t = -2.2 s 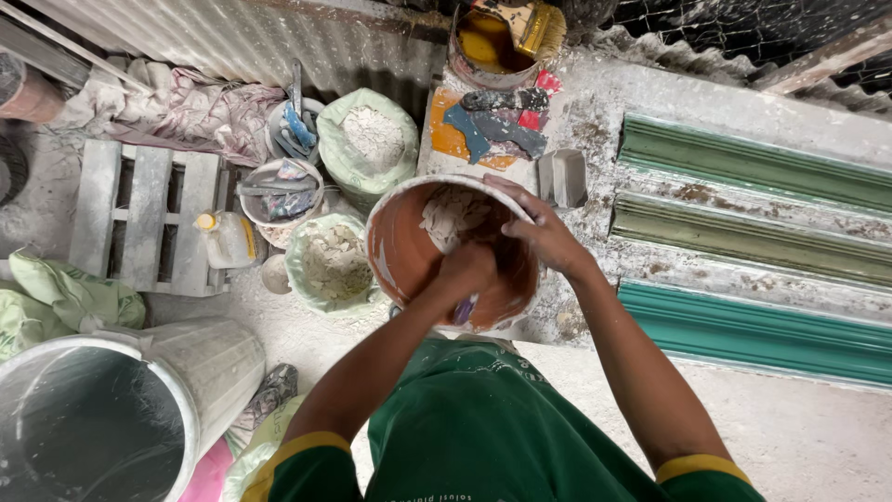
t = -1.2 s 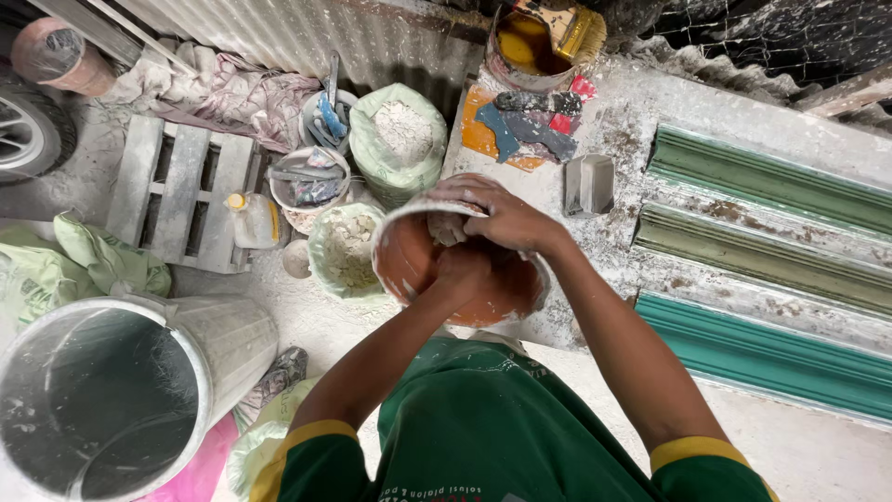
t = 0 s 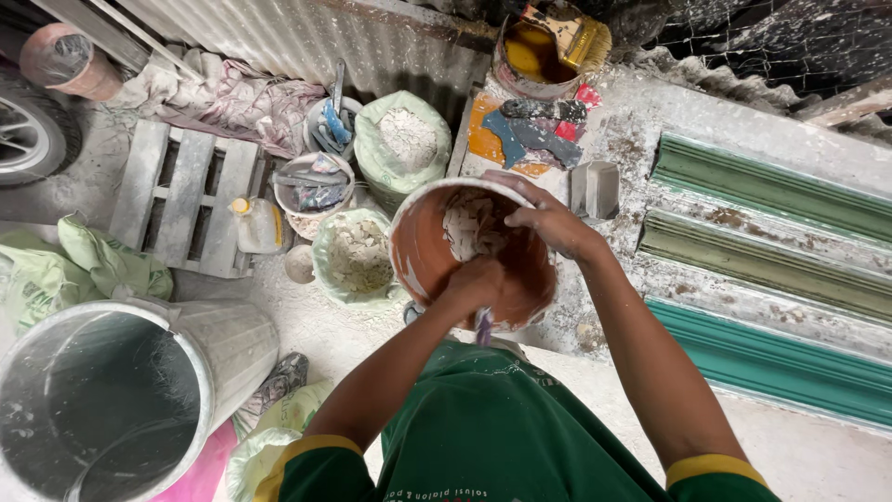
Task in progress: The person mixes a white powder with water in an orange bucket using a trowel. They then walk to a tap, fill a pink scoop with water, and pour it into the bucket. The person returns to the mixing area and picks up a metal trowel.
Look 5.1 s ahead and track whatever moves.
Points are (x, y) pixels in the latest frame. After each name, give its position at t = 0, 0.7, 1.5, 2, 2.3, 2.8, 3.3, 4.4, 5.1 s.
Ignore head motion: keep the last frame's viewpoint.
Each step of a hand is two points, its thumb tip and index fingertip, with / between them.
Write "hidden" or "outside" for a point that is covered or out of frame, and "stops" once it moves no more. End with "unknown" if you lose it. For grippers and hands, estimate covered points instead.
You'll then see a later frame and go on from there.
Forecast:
orange bucket: (472, 255) (482, 250) (480, 259) (463, 251) (456, 254) (461, 250) (454, 245) (445, 238) (443, 238)
small trowel with purple handle: (484, 322) (513, 263) (488, 310) (471, 271) (452, 265) (464, 252) (476, 238) (435, 220) hidden
left hand: (512, 275)/(502, 276) (522, 250)/(519, 255) (513, 268)/(511, 270) (500, 253)/(495, 252) (495, 243)/(488, 237) (495, 242)/(487, 232) (459, 263)/(458, 252) (422, 208)/(422, 174) (404, 206)/(409, 191)
right hand: (511, 224)/(485, 177) (534, 222)/(516, 174) (527, 236)/(511, 186) (485, 211)/(468, 175) (463, 214)/(442, 179) (470, 206)/(443, 174) (464, 200)/(443, 165) (448, 179)/(444, 160) (433, 172)/(435, 156)

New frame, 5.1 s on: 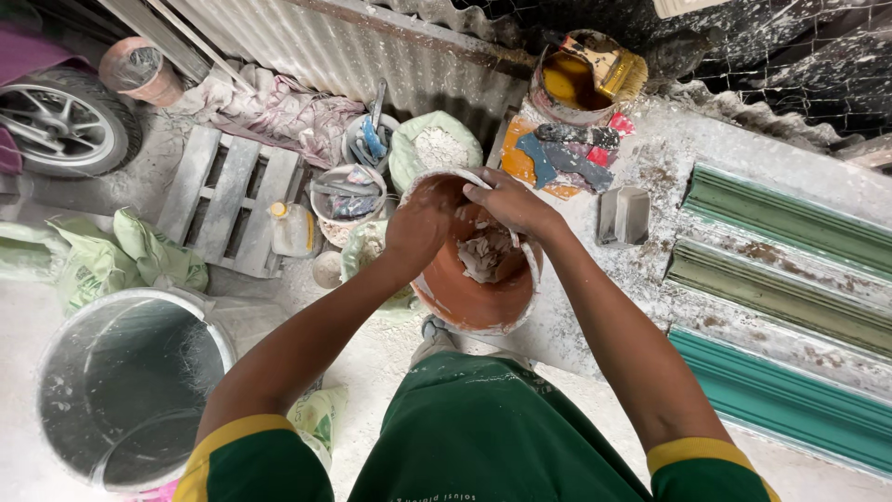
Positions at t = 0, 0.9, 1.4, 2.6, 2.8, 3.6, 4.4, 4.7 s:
orange bucket: (470, 252) (469, 248) (474, 241) (466, 257) (466, 257) (471, 240) (527, 269) (519, 270)
small trowel with purple handle: hidden (447, 217) (473, 308) (413, 197) (418, 227) (419, 208) (562, 231) (556, 236)
left hand: (434, 219)/(439, 206) (420, 216)/(426, 199) (438, 324)/(439, 322) (371, 223)/(390, 196) (384, 237)/(398, 216) (383, 205)/(382, 202) (539, 267)/(552, 251) (525, 276)/(541, 256)
right hand: (466, 188)/(468, 173) (459, 180)/(477, 168) (472, 168)/(494, 158) (435, 192)/(450, 177) (434, 192)/(452, 178) (458, 156)/(465, 159) (616, 238)/(596, 229) (613, 242)/(593, 241)

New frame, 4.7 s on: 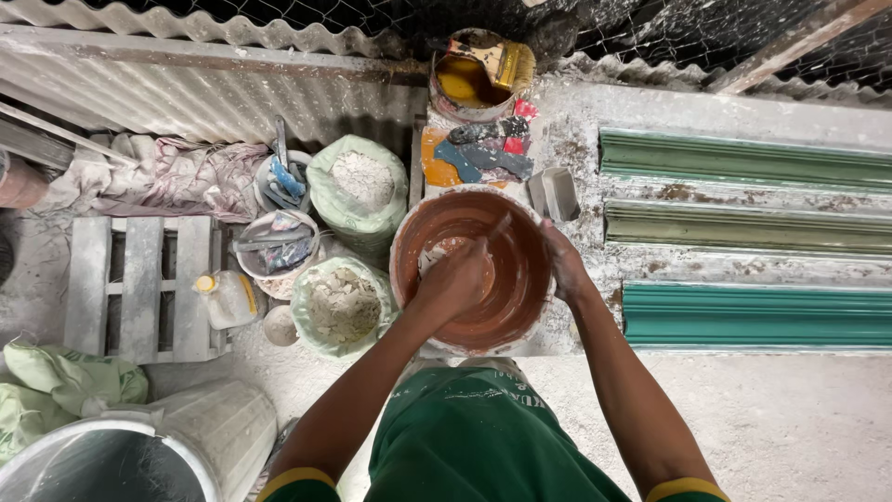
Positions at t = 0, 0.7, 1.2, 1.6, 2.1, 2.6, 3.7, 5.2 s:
orange bucket: (471, 271) (464, 283) (467, 279) (456, 280) (444, 274) (440, 267) (448, 273) (447, 269)
small trowel with purple handle: (496, 231) (482, 242) (472, 271) (448, 267) (421, 262) (422, 262) (436, 256) (430, 311)
left hand: (480, 278)/(488, 254) (470, 285)/(480, 272) (474, 296)/(468, 270) (430, 280)/(426, 285) (418, 271)/(407, 272) (405, 271)/(396, 265) (436, 290)/(427, 288) (413, 329)/(406, 312)
right hand: (549, 219)/(530, 223) (529, 257)/(530, 229) (513, 243)/(494, 217) (458, 248)/(430, 227) (437, 229)/(414, 208) (428, 221)/(402, 200) (439, 231)/(414, 211) (439, 220)/(417, 199)

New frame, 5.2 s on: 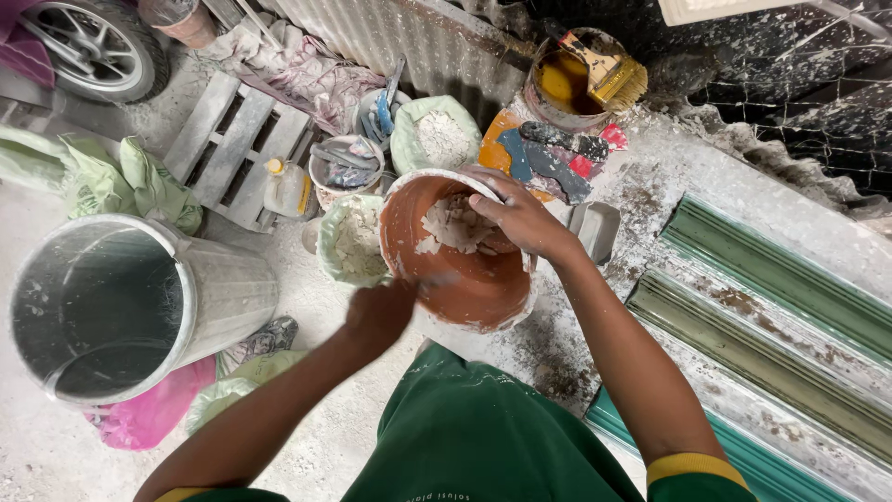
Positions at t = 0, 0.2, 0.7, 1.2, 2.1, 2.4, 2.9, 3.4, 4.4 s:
orange bucket: (457, 250) (462, 246) (469, 242) (464, 245) (476, 255) (460, 253) (462, 241) (483, 250) (520, 307)
small trowel with purple handle: (429, 283) (435, 256) (402, 219) (402, 232) (483, 244) (470, 237) (475, 212) (487, 228) (515, 166)
left hand: (405, 289)/(408, 272) (401, 288)/(409, 255) (346, 250)/(369, 227) (365, 261)/(373, 232) (478, 255)/(465, 262) (451, 259)/(446, 256) (469, 249)/(466, 251) (455, 243)/(457, 231) (505, 202)/(518, 186)
right hand: (471, 200)/(465, 172) (480, 197)/(475, 172) (491, 188)/(487, 165) (478, 192)/(470, 169) (499, 209)/(487, 185) (465, 202)/(453, 180) (467, 183)/(456, 161) (538, 218)/(549, 196) (581, 351)/(584, 344)

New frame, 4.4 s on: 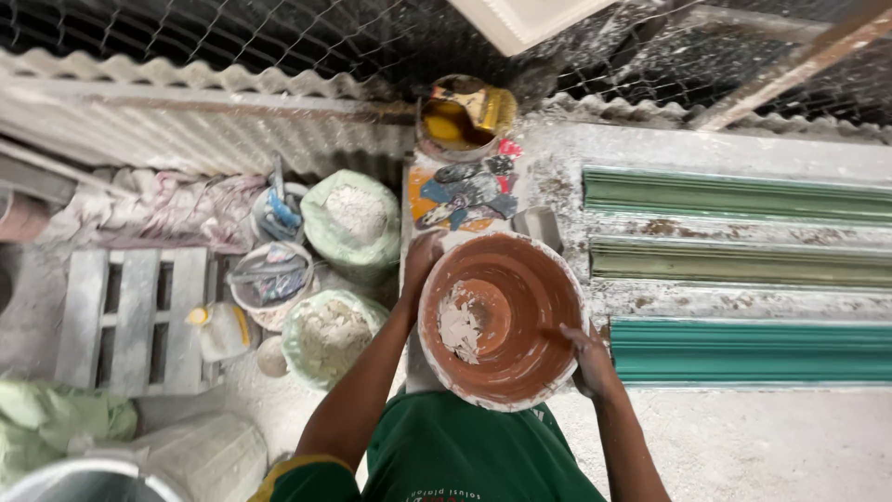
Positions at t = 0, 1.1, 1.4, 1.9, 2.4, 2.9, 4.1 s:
orange bucket: (502, 321) (330, 357) (321, 339) (308, 309) (337, 275) (446, 279) (461, 344)
wide paintbrush with yellow bristles: (481, 106) (481, 106) (481, 106) (481, 106) (481, 106) (481, 106) (458, 95)
left hand: (443, 241)/(446, 222) (263, 443)/(275, 411) (266, 415)/(257, 388) (379, 314)/(325, 284) (393, 324)/(348, 281) (341, 263)/(379, 254) (455, 124)/(447, 115)
right hand: (568, 329)/(565, 321) (373, 295)/(349, 314) (391, 291)/(363, 305) (380, 281)/(340, 283) (428, 258)/(403, 260) (528, 250)/(518, 221) (533, 333)/(529, 303)

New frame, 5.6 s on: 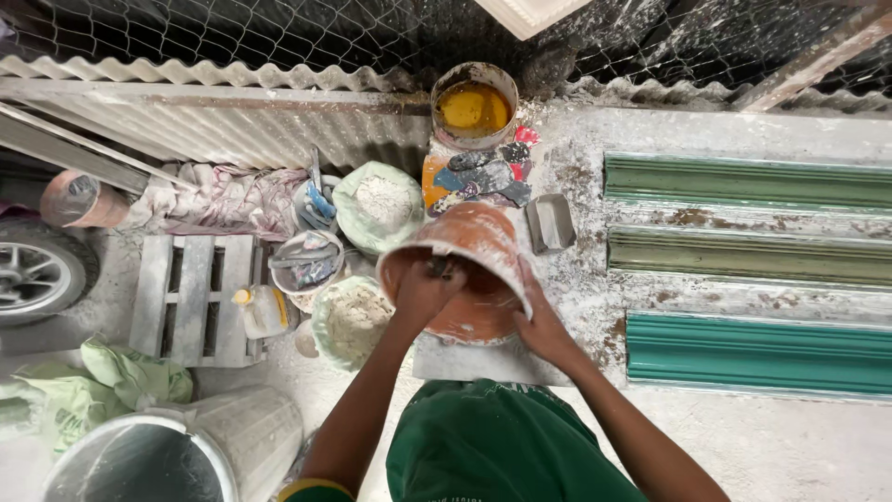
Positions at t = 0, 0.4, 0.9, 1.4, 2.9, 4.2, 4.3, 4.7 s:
orange bucket: (460, 271) (454, 276) (450, 277) (457, 275) (461, 267) (478, 273) (466, 273) (468, 277)
wide paintbrush with yellow bristles: (440, 266) (452, 294) (418, 294) (449, 299) (452, 292) (470, 298) (463, 301) (433, 312)
left hand: (461, 275)/(452, 266) (461, 277)/(456, 271) (437, 289)/(433, 284) (456, 300)/(442, 296) (466, 273)/(459, 265) (468, 294)/(461, 288) (479, 282)/(470, 274) (449, 305)/(443, 299)
right hand: (518, 313)/(523, 255) (515, 325)/(514, 268) (510, 324)/(517, 271) (516, 320)/(522, 251) (518, 312)/(528, 256) (534, 328)/(548, 268) (517, 326)/(542, 274) (515, 337)/(533, 296)

